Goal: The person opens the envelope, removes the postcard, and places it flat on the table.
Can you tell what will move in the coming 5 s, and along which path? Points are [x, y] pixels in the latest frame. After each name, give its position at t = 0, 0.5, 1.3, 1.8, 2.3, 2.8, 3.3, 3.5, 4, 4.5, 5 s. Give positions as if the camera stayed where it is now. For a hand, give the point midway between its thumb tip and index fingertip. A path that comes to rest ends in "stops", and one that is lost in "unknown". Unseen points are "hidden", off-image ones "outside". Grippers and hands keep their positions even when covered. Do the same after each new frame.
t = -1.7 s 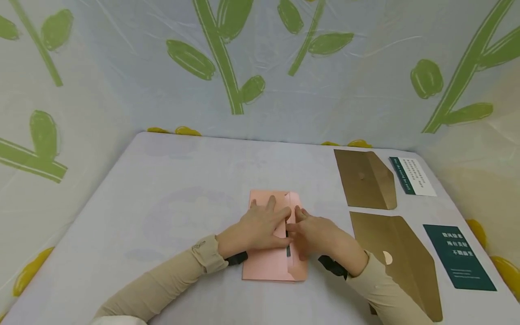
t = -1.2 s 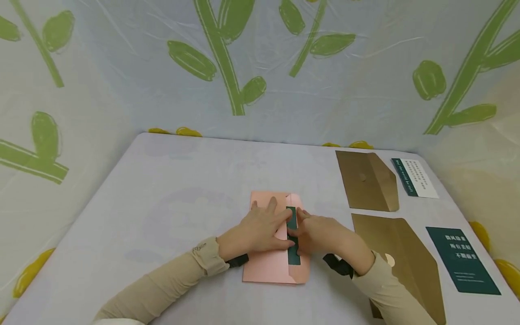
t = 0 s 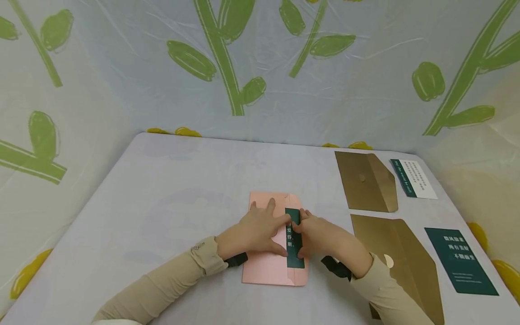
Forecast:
dark green postcard with white text: [292, 238] [291, 238] [291, 239] [292, 239] [297, 239] [299, 239] [306, 239] [314, 240] [325, 240] [332, 241] [332, 240]
right hand: [296, 243] [293, 242] [292, 240] [294, 241] [302, 243] [293, 244] [302, 247] [309, 247] [321, 248] [327, 248] [327, 248]

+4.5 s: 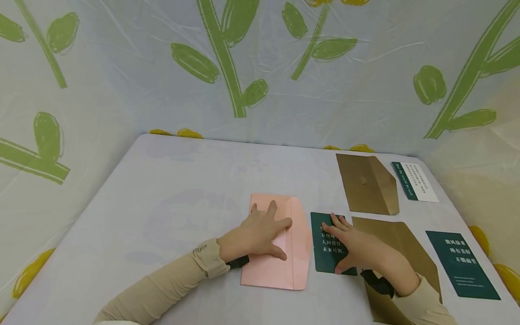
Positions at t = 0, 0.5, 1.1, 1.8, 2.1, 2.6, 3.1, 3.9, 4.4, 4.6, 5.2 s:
pink envelope: [275, 241] [275, 242] [275, 242] [275, 242] [274, 239] [266, 229] [249, 213] [222, 195] [194, 183] [187, 181] [185, 181]
dark green postcard with white text: [333, 243] [333, 242] [332, 240] [327, 219] [325, 209] [320, 194] [316, 187] [303, 176] [289, 171] [282, 169] [273, 169]
left hand: [288, 245] [294, 250] [294, 252] [293, 251] [291, 249] [282, 237] [264, 218] [235, 197] [207, 187] [199, 184] [207, 195]
right hand: [328, 250] [328, 250] [328, 247] [323, 226] [322, 215] [317, 200] [313, 191] [301, 177] [287, 173] [279, 171] [270, 175]

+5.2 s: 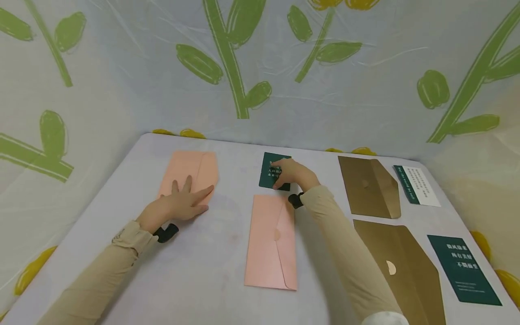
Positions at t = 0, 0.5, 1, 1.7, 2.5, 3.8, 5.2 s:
pink envelope: [188, 181] [176, 178] [160, 171] [156, 171] [155, 171] stops
dark green postcard with white text: [275, 171] [252, 171] [222, 175] [207, 178] hidden [208, 178] [208, 178]
left hand: [209, 195] [195, 194] [177, 188] [174, 188] [173, 188] [185, 176] [276, 236]
right hand: [272, 176] [248, 176] [218, 182] [203, 185] unknown

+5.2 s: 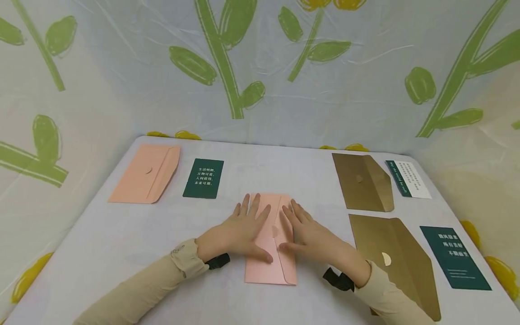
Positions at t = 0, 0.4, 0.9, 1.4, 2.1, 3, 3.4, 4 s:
right hand: [283, 227] [280, 241] stops

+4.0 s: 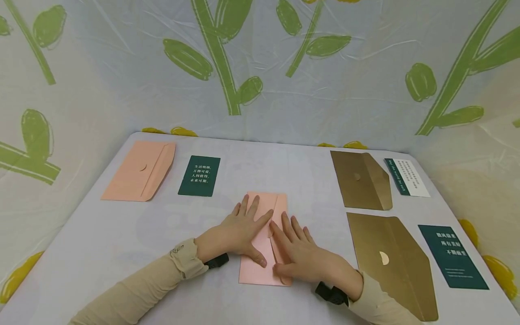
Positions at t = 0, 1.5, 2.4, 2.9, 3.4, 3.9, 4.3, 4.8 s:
right hand: [274, 244] [296, 237] [293, 243] [290, 242] stops

